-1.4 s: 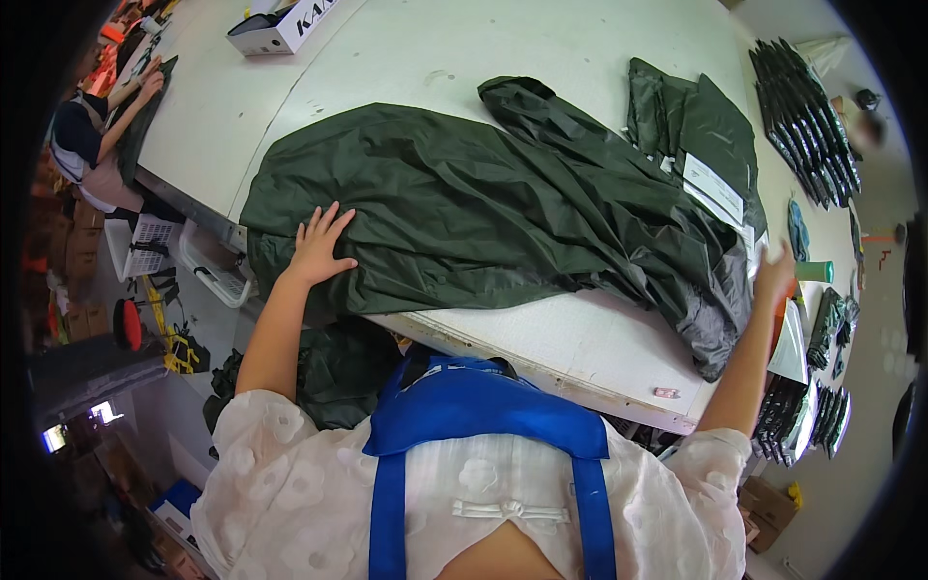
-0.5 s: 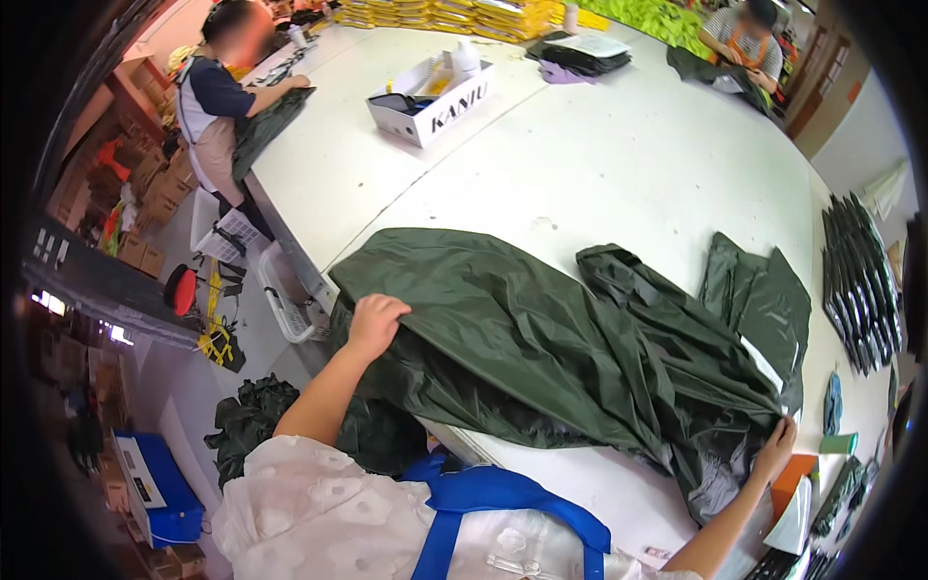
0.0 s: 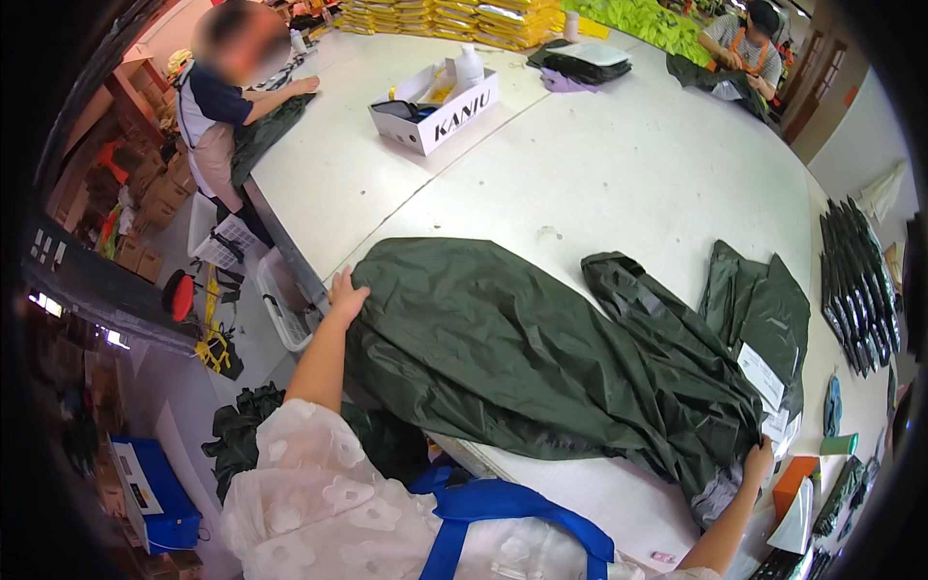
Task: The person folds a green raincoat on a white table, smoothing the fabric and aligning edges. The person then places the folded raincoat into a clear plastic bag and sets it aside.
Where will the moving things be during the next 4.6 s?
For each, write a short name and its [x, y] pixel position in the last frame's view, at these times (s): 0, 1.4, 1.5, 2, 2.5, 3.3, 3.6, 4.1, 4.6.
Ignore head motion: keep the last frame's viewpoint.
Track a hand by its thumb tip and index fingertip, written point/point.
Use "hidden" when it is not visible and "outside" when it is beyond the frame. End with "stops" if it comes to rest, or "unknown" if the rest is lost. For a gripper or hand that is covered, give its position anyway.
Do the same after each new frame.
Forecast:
green raincoat: [558, 362] [585, 393] [558, 384] [585, 407] [553, 421] [540, 429] [538, 432] [564, 439] [550, 441]
left hand: [365, 290]/[348, 268] [273, 225]/[288, 204] [289, 234]/[299, 223] [272, 291]/[279, 281] [379, 310]/[371, 309] [359, 368]/[358, 365] [354, 346]/[340, 338] [271, 306]/[273, 293] [353, 352]/[355, 351]
right hand: [756, 443]/[764, 434] [688, 472]/[693, 436] [700, 476]/[704, 446] [781, 430]/[786, 420] [744, 410]/[760, 399] [802, 449]/[801, 454] [795, 450]/[796, 454] [836, 459]/[837, 454] [803, 481]/[808, 483]

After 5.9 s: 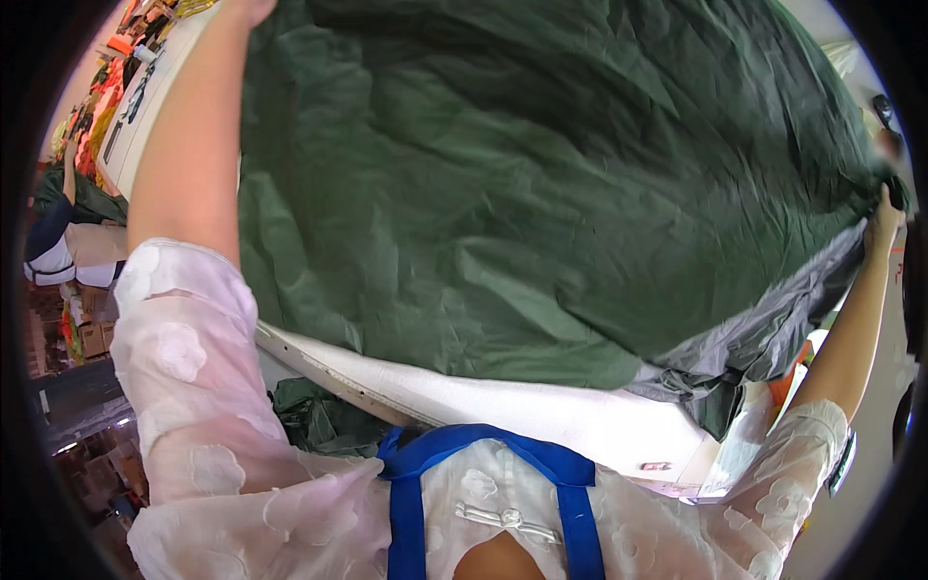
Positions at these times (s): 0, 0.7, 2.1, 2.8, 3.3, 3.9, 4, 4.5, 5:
green raincoat: [522, 181] [562, 224] [574, 286] [575, 307] [522, 310] [443, 361] [441, 363] [446, 347] [496, 268]
left hand: outside [259, 271]/[258, 271] [604, 444]/[635, 410] [557, 467]/[558, 454] [364, 360]/[347, 344] [390, 429]/[393, 403] [403, 436]/[409, 408] [439, 442]/[435, 432] [349, 291]/[350, 281]
right hand: [887, 186]/[888, 187] [705, 403]/[691, 395] [639, 453]/[642, 446] [725, 387]/[721, 388] [582, 423]/[587, 402] [525, 423]/[515, 398] [528, 429]/[517, 404] [518, 454]/[518, 423] [530, 405]/[548, 374]

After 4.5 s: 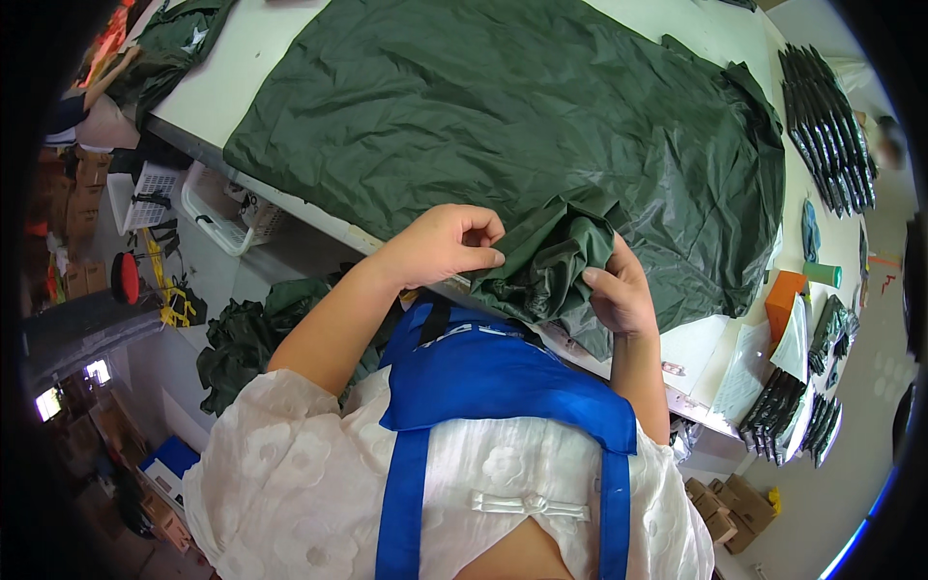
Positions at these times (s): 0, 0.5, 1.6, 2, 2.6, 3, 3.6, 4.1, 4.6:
green raincoat: [522, 138] [527, 140] [516, 153] [524, 142] [523, 148] [517, 151] [526, 164] [521, 168] [519, 153]
left hand: [498, 255]/[495, 245] [382, 149]/[384, 141] [406, 148]/[398, 148] [520, 226]/[526, 205] [490, 238]/[496, 236] [472, 241]/[476, 229] [382, 192]/[385, 181] [390, 138]/[393, 138] [397, 167]/[382, 170]
right hand: [588, 261]/[585, 228] [558, 278]/[577, 244] [602, 245]/[625, 225] [543, 218]/[529, 176] [568, 260]/[572, 255] [552, 239]/[560, 208] [593, 268]/[622, 242] [592, 263]/[618, 235] [590, 272]/[611, 243]

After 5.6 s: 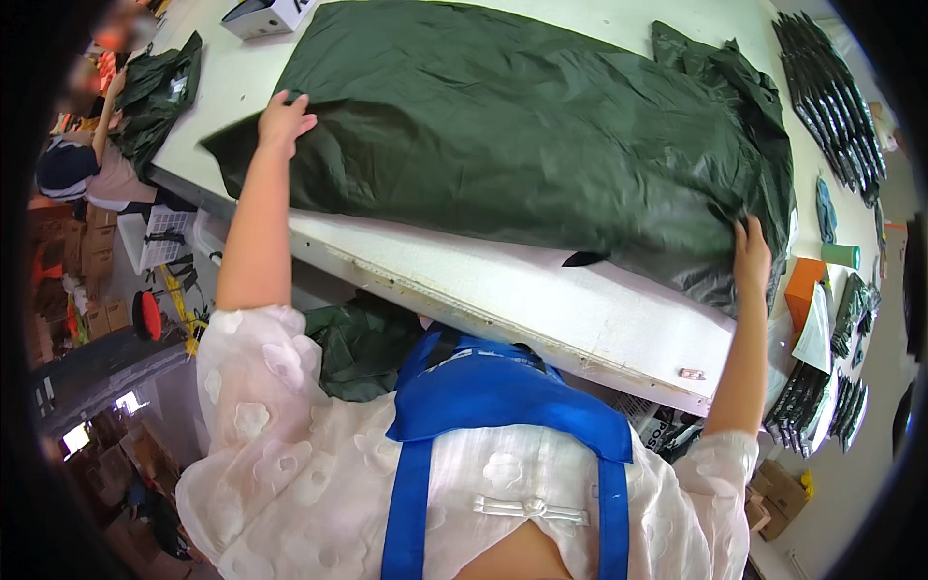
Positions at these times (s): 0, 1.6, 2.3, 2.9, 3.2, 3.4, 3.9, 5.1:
green raincoat: [529, 138] [573, 157] [539, 193] [539, 193] [539, 193] [539, 193] [570, 192] [566, 226]
left hand: [306, 96]/[293, 92] [589, 233]/[600, 195] [589, 331]/[624, 295] [484, 252]/[479, 206] [427, 184]/[420, 150] [500, 154]/[503, 115] [668, 201]/[686, 179] [549, 98]/[546, 89]
right hand: [740, 223]/[745, 216] [684, 216]/[698, 200] [694, 271]/[710, 248] [626, 277]/[635, 245] [618, 294]/[626, 259] [679, 188]/[698, 158] [801, 120]/[798, 118] [751, 283]/[754, 272]

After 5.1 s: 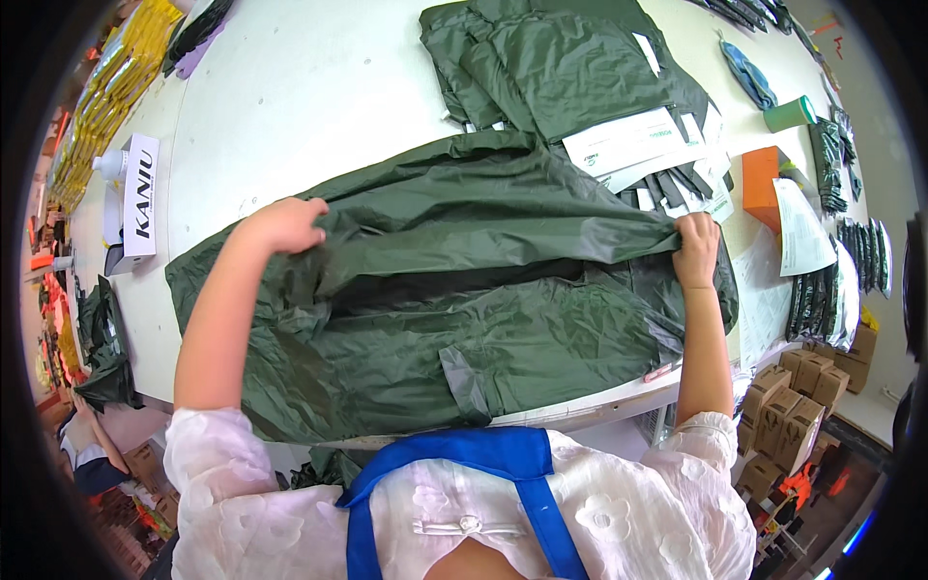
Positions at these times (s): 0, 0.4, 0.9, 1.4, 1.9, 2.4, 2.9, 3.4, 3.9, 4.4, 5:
green raincoat: [457, 290] [467, 286] [438, 283] [393, 294] [379, 310] [383, 313] [445, 296] [426, 295] [405, 306] [399, 304] [392, 301]
pink thread snips: [660, 373] [660, 373] [660, 373] [660, 373] [660, 373] [660, 373] [660, 373] [657, 370] [601, 380] [367, 430] [395, 358]
left hand: [331, 226]/[330, 210] [551, 142]/[527, 150] [312, 197]/[294, 176] [296, 308]/[293, 286] [296, 370]/[282, 330] [286, 340]/[279, 334] [322, 325]/[328, 310] [352, 343]/[356, 335] [363, 371]/[355, 359] unknown
right hand: [684, 239]/[679, 228] [689, 253]/[690, 252] [660, 252]/[653, 242] [343, 307]/[342, 248] [380, 298]/[388, 277] [387, 293]/[392, 277] [696, 356]/[699, 340] [662, 365]/[675, 350] [630, 352]/[624, 319] [420, 392]/[415, 369] [412, 352]/[413, 317]

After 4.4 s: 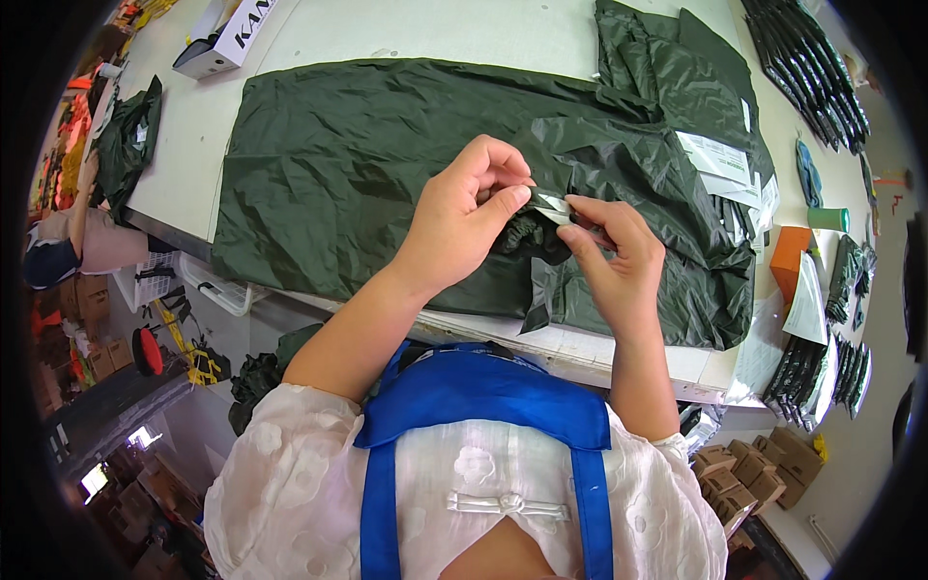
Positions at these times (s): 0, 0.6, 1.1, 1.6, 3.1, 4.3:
green raincoat: [495, 195] [484, 184] [477, 180] [495, 193] [456, 182] [473, 180]
pink thread snips: [557, 213] [594, 172] [607, 145] [632, 133] [728, 163] [728, 163]
right hand: [564, 232]/[575, 206] [564, 199]/[568, 177] [563, 168]/[569, 165] [632, 140]/[636, 132] [661, 117]/[665, 120] [655, 130]/[656, 107]

